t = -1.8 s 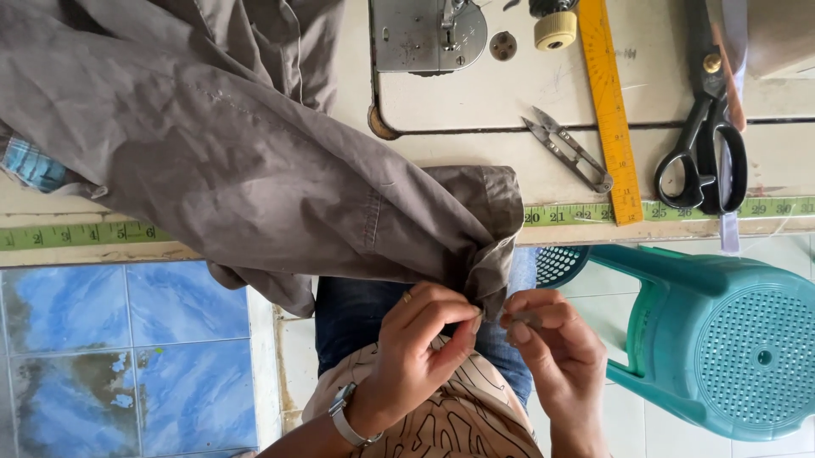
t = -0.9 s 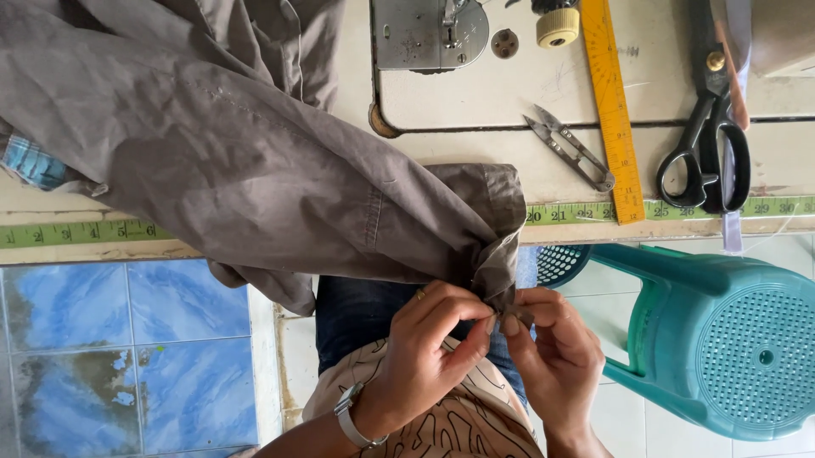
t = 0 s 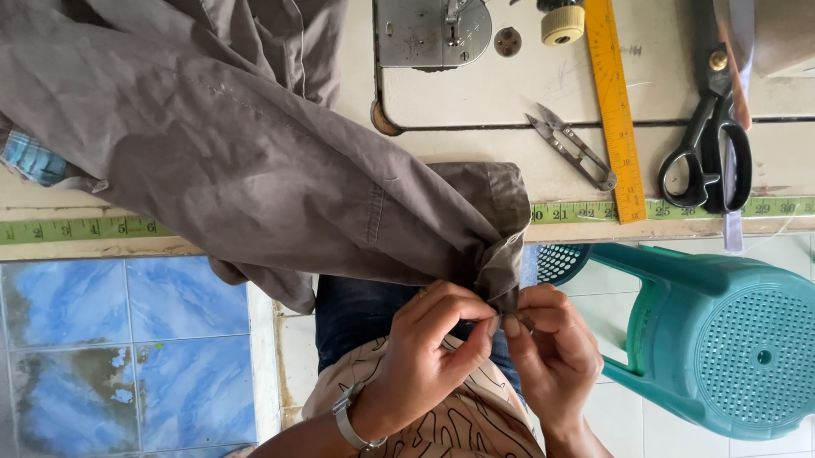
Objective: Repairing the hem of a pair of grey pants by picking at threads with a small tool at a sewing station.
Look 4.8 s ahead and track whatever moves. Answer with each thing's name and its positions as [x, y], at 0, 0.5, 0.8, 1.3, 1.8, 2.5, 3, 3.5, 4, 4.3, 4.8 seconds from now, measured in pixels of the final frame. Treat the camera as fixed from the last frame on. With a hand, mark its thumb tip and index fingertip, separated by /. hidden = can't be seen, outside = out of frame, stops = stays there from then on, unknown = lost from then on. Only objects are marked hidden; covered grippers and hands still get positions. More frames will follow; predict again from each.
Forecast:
grey pants: [252, 163] [251, 167] [252, 166] [251, 165] [252, 165] [254, 165] [255, 166] [231, 148] [219, 133] [212, 130] [213, 130]
razor blade: [517, 318] [518, 320] [511, 321] [516, 322] [515, 323] [519, 319] [517, 317] [510, 259] [506, 235] [542, 226] [536, 235]
left hand: [491, 317]/[489, 323] [489, 315]/[486, 326] [488, 317]/[484, 327] [488, 319]/[484, 330] [485, 320]/[482, 327] [494, 317]/[490, 321] [486, 317]/[481, 321] [457, 261]/[460, 261] [436, 235]/[443, 243] [405, 209]/[415, 218] [394, 202]/[407, 201]
right hand: [511, 322]/[519, 330] [511, 327]/[520, 334] [505, 322]/[516, 333] [510, 331]/[522, 338] [509, 329]/[525, 340] [514, 327]/[522, 333] [514, 325]/[535, 338] [508, 255]/[516, 258] [506, 236]/[506, 234] [539, 236]/[544, 240] [533, 247]/[528, 242]

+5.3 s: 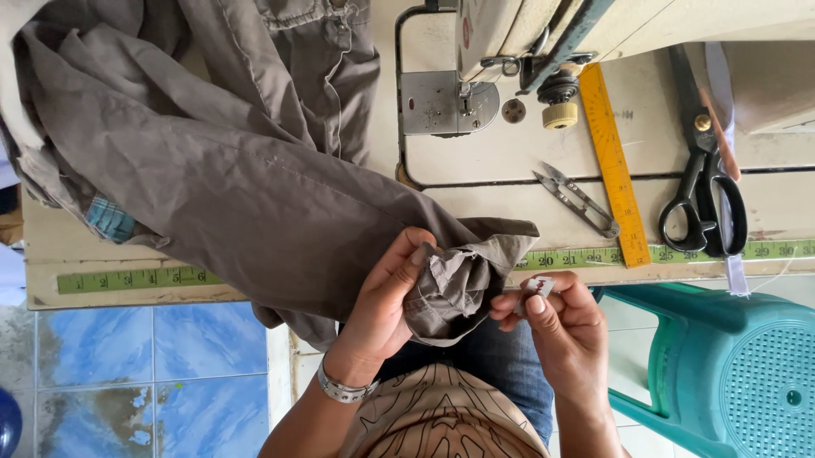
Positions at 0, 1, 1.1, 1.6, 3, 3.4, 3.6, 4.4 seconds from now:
grey pants: [269, 196] [286, 196] [289, 197] [303, 210] [307, 218] stops
razor blade: [537, 290] [585, 352] [593, 364] [556, 364] [569, 369] [546, 361] [543, 362] [533, 374]
left hand: [422, 251]/[433, 254] [497, 343]/[502, 346] [503, 350]/[507, 352] [526, 376]/[529, 375] [529, 369]/[522, 369] [529, 370]/[522, 367] [521, 369]/[516, 371] [515, 377]/[509, 379]
right hand: [533, 301]/[529, 294] [579, 353]/[565, 359] [586, 365]/[572, 370] [554, 371]/[556, 375] [581, 370]/[581, 359] [547, 368]/[554, 367] [546, 369]/[557, 369] [531, 374]/[539, 380]

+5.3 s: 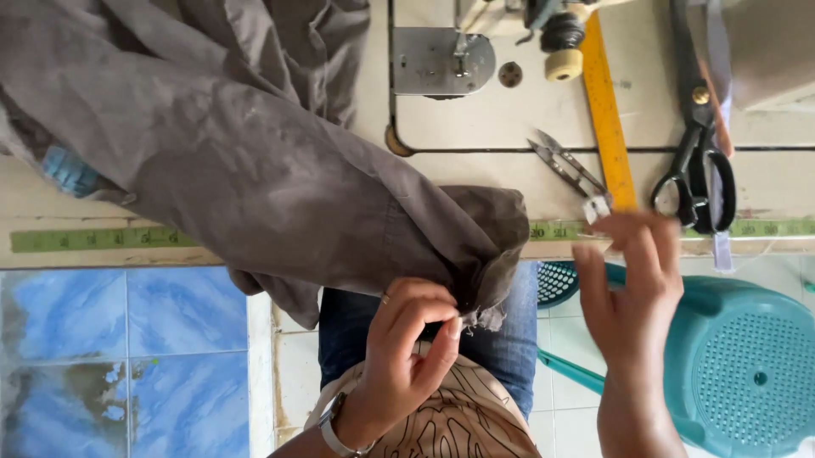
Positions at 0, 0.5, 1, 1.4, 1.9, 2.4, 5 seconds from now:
left hand: [456, 321]/[456, 322] [451, 332]/[445, 340] [479, 347]/[453, 355] [466, 342]/[433, 360] [454, 331]/[419, 350] [476, 343]/[452, 342] [334, 294]/[335, 315]
right hand: [573, 250]/[577, 236] [514, 320]/[512, 348] [487, 334]/[502, 359] [486, 336]/[516, 359] [485, 330]/[499, 360] [503, 328]/[500, 356] [596, 227]/[594, 262]

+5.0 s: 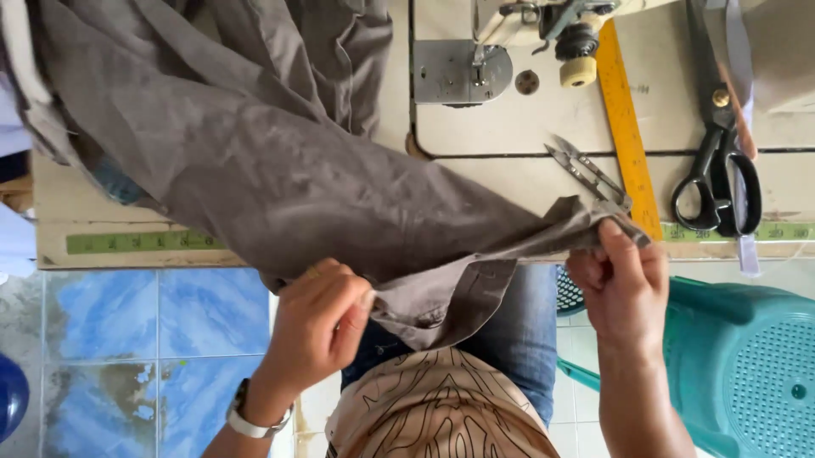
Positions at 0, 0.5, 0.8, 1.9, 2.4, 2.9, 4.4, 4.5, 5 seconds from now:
grey pants: [287, 172] [274, 169] [274, 170] [253, 174] [260, 173] [263, 167] [268, 155] stops
razor blade: [611, 211] [611, 211] [611, 211] [611, 211] [611, 211] [611, 213] [460, 243] [461, 225] [437, 238]
left hand: [352, 289]/[352, 310] [410, 290]/[396, 260] [456, 277]/[448, 276] [342, 279]/[354, 300] [421, 279]/[415, 277] [429, 264]/[426, 270] [425, 243]/[420, 249] [420, 244]/[417, 249] [409, 244]/[406, 250]
right hand: [607, 224]/[605, 257] [567, 230]/[575, 263] [559, 289]/[607, 250] [516, 234]/[527, 242] [463, 278]/[468, 257] [598, 218]/[620, 208] [476, 239]/[469, 235] [470, 232]/[469, 238] [444, 240]/[446, 243]

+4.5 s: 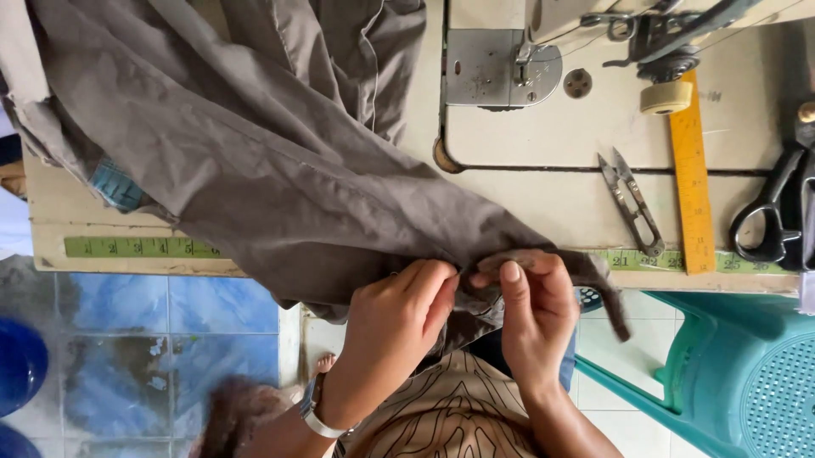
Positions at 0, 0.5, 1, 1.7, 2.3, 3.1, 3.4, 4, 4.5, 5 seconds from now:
razor blade: [499, 265] [471, 276] [476, 272] [465, 272] [471, 277] [470, 278] [460, 274] [454, 278] stops
left hand: [451, 280]/[447, 285] [440, 282]/[437, 289] [443, 277]/[441, 281] [444, 280]/[438, 291] [439, 284]/[437, 291] [433, 287]/[430, 301] [434, 288]/[427, 301] [423, 290]/[420, 303] [417, 293]/[413, 306] [403, 298]/[400, 310]
right hand: [510, 273]/[506, 278] [479, 280]/[480, 280] [483, 272]/[488, 279] [470, 275]/[475, 282] [477, 275]/[481, 285] [473, 279]/[481, 288] [463, 280]/[470, 285] [454, 283]/[464, 287] [452, 286]/[459, 284] [449, 286]/[455, 285]

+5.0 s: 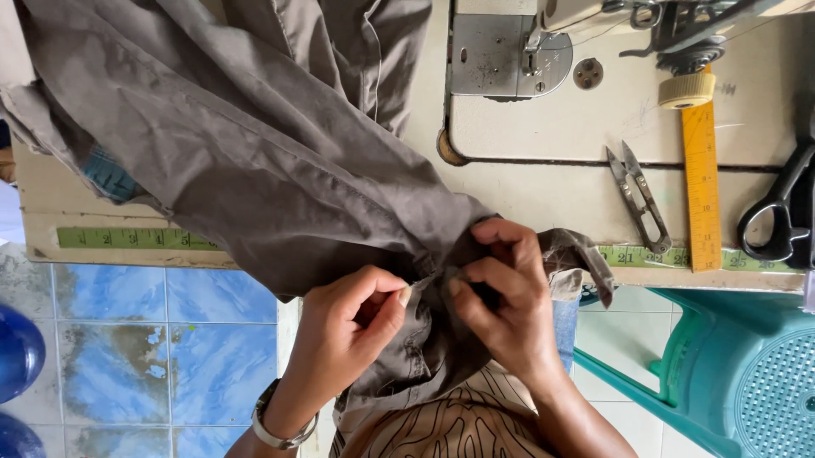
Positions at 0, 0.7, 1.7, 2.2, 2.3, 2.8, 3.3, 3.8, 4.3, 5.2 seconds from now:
grey pants: [287, 169] [280, 177] [275, 179] [274, 179] [275, 178] [274, 176] [275, 176] [276, 176] [277, 176] [271, 181]
razor blade: [455, 279] [461, 289] [442, 284] [433, 284] [428, 287] [515, 281] [453, 270] [438, 272] [437, 276] [429, 281]
left hand: [407, 297]/[403, 309] [428, 289]/[428, 286] [407, 300]/[408, 306] [399, 303]/[399, 309] [395, 301]/[395, 309] [438, 283]/[426, 271] [409, 282]/[412, 282] [409, 287]/[413, 287] [402, 294]/[405, 294] [374, 308]/[381, 309]
right hand: [454, 284]/[460, 284] [466, 286]/[467, 292] [442, 286]/[450, 291] [432, 287]/[441, 290] [429, 289]/[438, 292] [520, 283]/[514, 290] [454, 274]/[456, 278] [445, 275]/[449, 283] [440, 280]/[447, 287] [430, 281]/[439, 284]

